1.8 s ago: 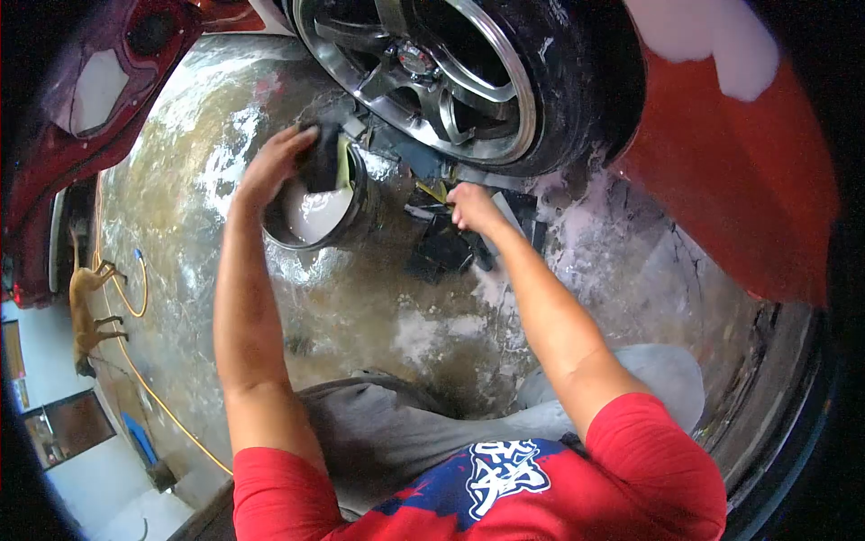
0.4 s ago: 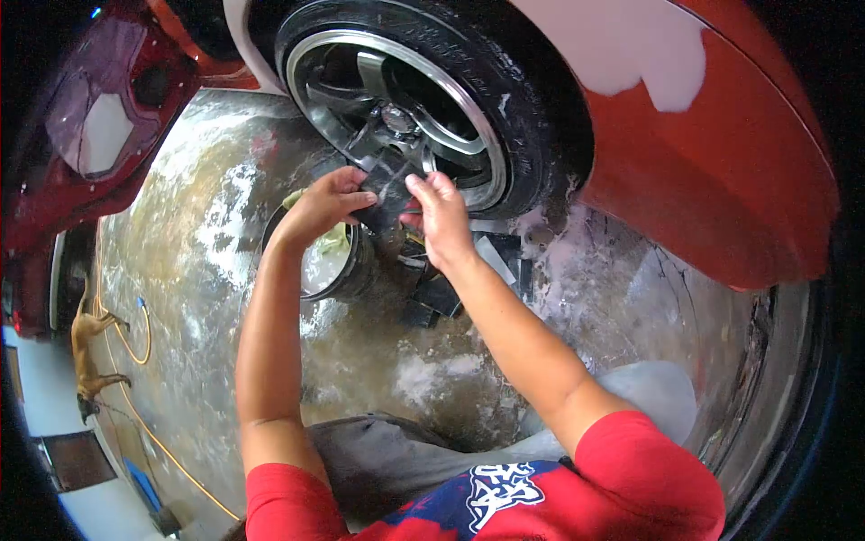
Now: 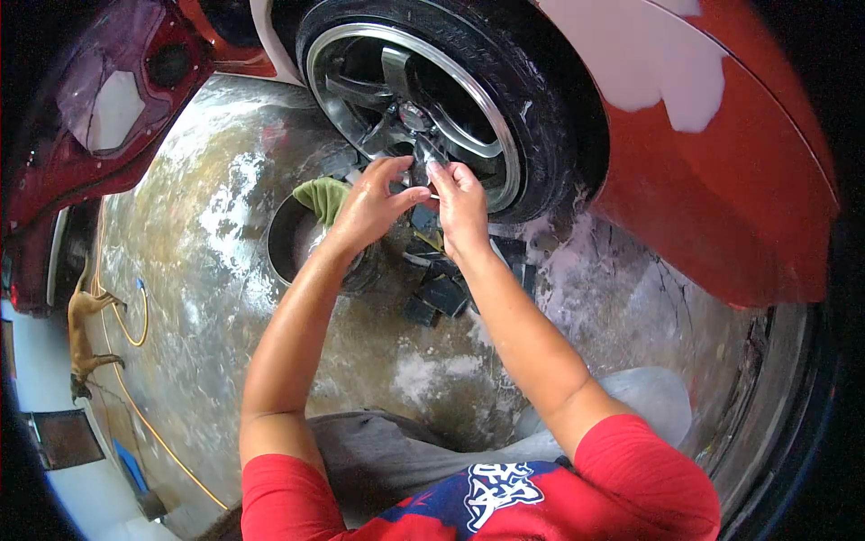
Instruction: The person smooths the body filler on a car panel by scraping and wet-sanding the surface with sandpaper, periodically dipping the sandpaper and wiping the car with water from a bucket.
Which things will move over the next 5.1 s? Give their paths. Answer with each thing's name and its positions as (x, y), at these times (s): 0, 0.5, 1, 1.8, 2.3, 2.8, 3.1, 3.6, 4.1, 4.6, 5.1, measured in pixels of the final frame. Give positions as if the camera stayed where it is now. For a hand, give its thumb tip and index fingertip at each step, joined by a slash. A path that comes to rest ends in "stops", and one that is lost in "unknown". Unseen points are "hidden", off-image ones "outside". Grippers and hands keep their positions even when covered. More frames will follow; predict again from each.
black sandpaper with yellow backing: (420, 176) (434, 162) (438, 162) (550, 91) (671, 15) (638, 1) (677, 20) (661, 13) (743, 72) (731, 59) (675, 19)
left hand: (427, 195)/(410, 160) (439, 181)/(433, 174) (417, 157)/(418, 158) (517, 95)/(513, 87) (556, 108)/(496, 55) (565, 117)/(503, 56) (564, 113)/(501, 53) (564, 114)/(504, 52) (562, 110)/(508, 52) unknown
right hand: (432, 162)/(435, 182) (430, 157)/(429, 158) (419, 163)/(428, 156) (532, 96)/(539, 79) (677, 20)/outside (654, 8)/outside (666, 13)/outside (682, 29)/(672, 6) (745, 72)/(742, 60) (732, 62)/(728, 46) (677, 21)/(665, 0)

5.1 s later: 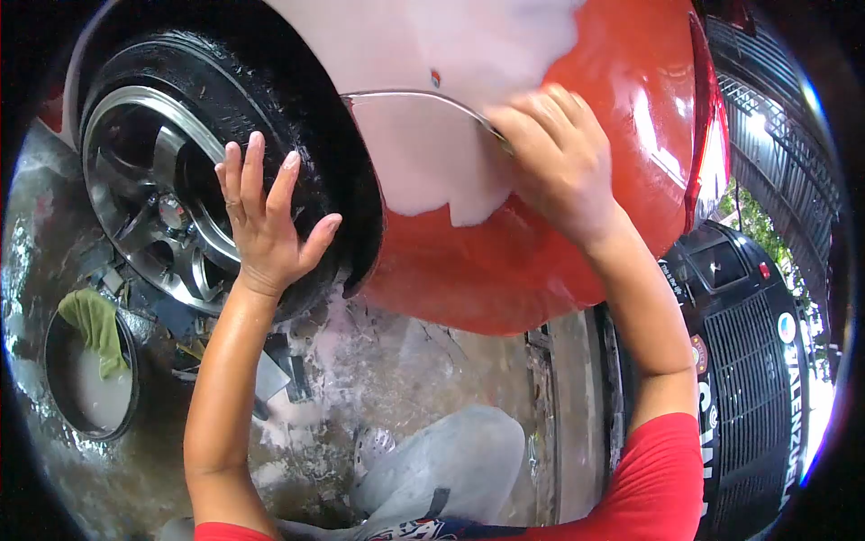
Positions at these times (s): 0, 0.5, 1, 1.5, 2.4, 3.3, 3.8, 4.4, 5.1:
black sandpaper with yellow backing: (496, 134) (435, 107) (445, 108) (398, 93) (335, 102) (366, 98) (415, 96) (554, 106) (536, 156)
right hand: (496, 134)/(495, 117) (458, 121)/(450, 97) (460, 117)/(450, 94) (413, 110)/(414, 95) (371, 113)/(370, 98) (399, 102)/(394, 89) (454, 104)/(447, 93) (526, 107)/(534, 93) (509, 113)/(497, 106)

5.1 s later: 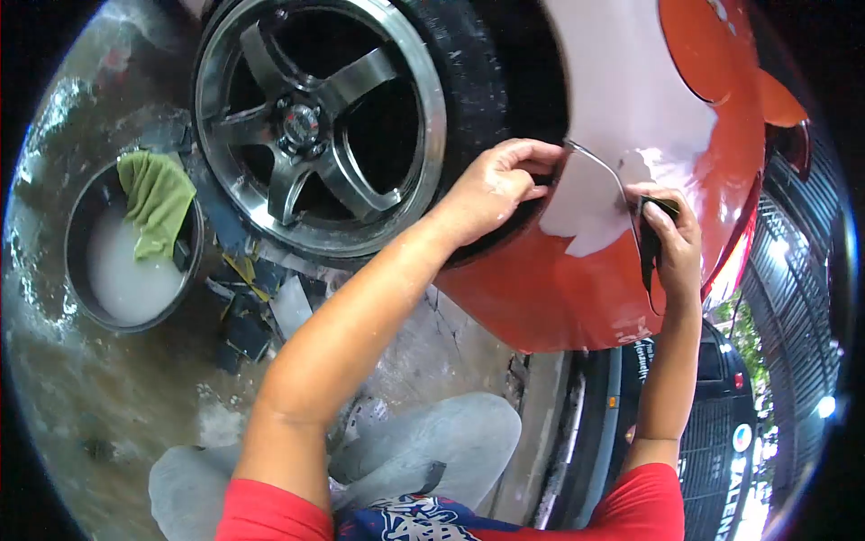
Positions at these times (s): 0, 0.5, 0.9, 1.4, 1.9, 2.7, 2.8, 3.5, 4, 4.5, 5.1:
black sandpaper with yellow backing: (651, 237) (652, 234) (652, 233) (656, 246) (639, 278) (443, 370) (427, 367) (576, 281) (632, 195) (624, 195) (629, 229)
left hand: (531, 183)/(562, 155) (538, 199)/(543, 188) (570, 213)/(544, 197) (567, 196)/(563, 176) (562, 207)/(562, 183) (578, 174)/(569, 164) (589, 170)/(570, 165) (583, 173)/(568, 154) (578, 171)/(568, 154) (588, 186)/(579, 167) (598, 194)/(576, 172)
right hand: (649, 207)/(642, 198) (651, 202)/(643, 191) (650, 199)/(641, 188) (659, 213)/(648, 200) (648, 246)/(639, 228) (460, 381)/(450, 376) (449, 375)/(428, 369) (558, 275)/(581, 247) (634, 198)/(634, 189) (622, 197)/(624, 182) (612, 178)/(612, 171)

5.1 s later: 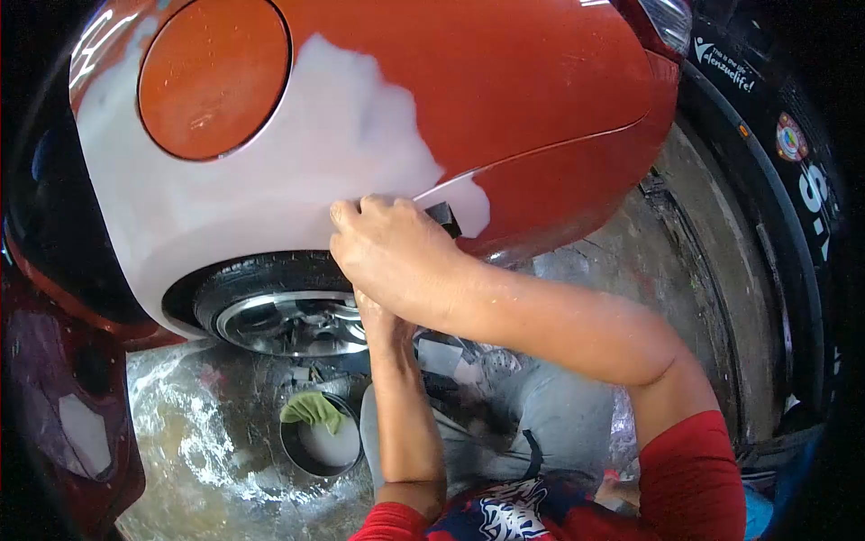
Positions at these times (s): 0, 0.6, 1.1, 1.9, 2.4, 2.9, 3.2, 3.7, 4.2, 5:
black sandpaper with yellow backing: (443, 220) (446, 221) (492, 293) (455, 296) (449, 309) (434, 332) (430, 323) (431, 326) (392, 345) (446, 340)
flat metal scraper: (439, 357) (439, 357) (439, 357) (439, 357) (439, 357) (439, 357) (439, 357) (439, 357) (454, 338) (501, 274)
left hand: (398, 238)/(386, 220) (394, 249)/(379, 235) (385, 271)/(373, 272) (380, 252)/(370, 249) (348, 370)/(348, 373) (329, 424)/(327, 418) (410, 322)/(402, 316) (411, 318)/(411, 322) (377, 337)/(377, 333) (466, 250)/(483, 262)
right hand: (370, 257)/(368, 246) (363, 270)/(359, 256) (478, 306)/(484, 275) (447, 305)/(454, 296) (446, 316)/(447, 309) (439, 328)/(437, 321) (429, 323)/(427, 317) (438, 328)/(440, 320) (436, 365)/(438, 337) (512, 252)/(498, 239)

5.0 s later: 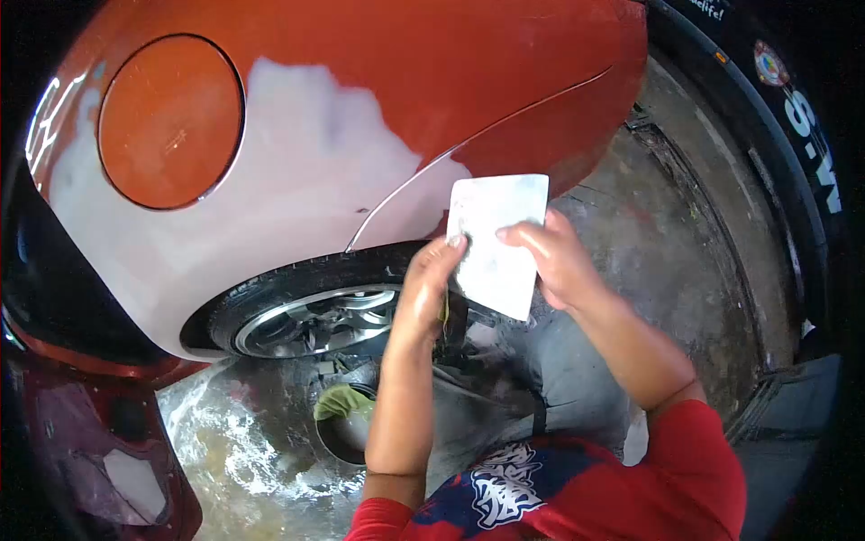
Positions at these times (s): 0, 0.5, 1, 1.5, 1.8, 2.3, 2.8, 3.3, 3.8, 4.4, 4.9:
black sandpaper with yellow backing: (453, 322) (433, 286) (410, 294) (393, 301) (396, 302) (381, 311) (381, 310) (369, 309) (340, 393) (356, 376) (510, 297)
flat metal scraper: (496, 243) (471, 211) (462, 213) (442, 224) (444, 215) (433, 225) (431, 224) (420, 234) (394, 312) (427, 340) (427, 340)
left hand: (456, 232)/(475, 239) (434, 194)/(444, 202) (413, 202)/(420, 207) (398, 210)/(408, 217) (395, 210)/(405, 217) (388, 216)/(394, 223) (377, 220)/(387, 227) (365, 218)/(375, 219) (345, 306)/(357, 295) (307, 351)/(337, 359) (370, 267)/(363, 240)
right hand: (501, 227)/(486, 215) (493, 172)/(477, 168) (466, 184)/(456, 176) (453, 189)/(437, 179) (449, 188)/(431, 181) (442, 197)/(426, 194) (430, 199)/(416, 199) (425, 205)/(417, 197) (406, 295)/(407, 270) (426, 316)/(431, 298) (506, 286)/(501, 280)

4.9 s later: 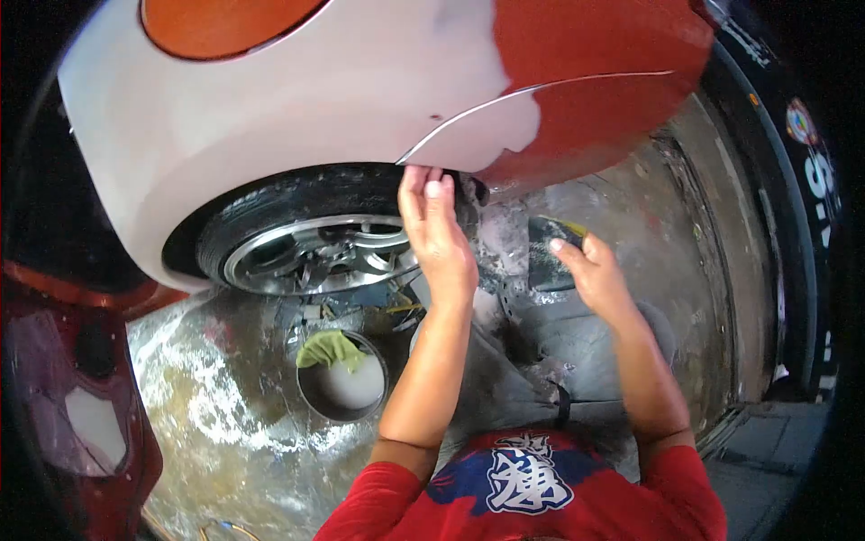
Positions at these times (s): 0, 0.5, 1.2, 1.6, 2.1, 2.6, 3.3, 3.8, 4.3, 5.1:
black sandpaper with yellow backing: (554, 253) (517, 269) (487, 173) (450, 167) (448, 177) (589, 35) (478, 132) (404, 204) (426, 177) (511, 119)
left hand: (428, 184)/(419, 157) (450, 154)/(416, 156) (420, 168)/(401, 146) (437, 158)/(423, 146) (448, 159)/(423, 158) (442, 159)/(432, 159) (430, 159)/(434, 163) (428, 178)/(411, 168) (425, 170)/(417, 168) (431, 163)/(420, 168)
right hand: (555, 240)/(546, 234) (515, 260)/(509, 251) (499, 173)/(482, 158) (446, 166)/(429, 156) (436, 173)/(419, 161) (576, 23)/(552, 1) (488, 126)/(476, 118) (424, 190)/(420, 182) (443, 169)/(435, 159) (524, 107)/(491, 102)

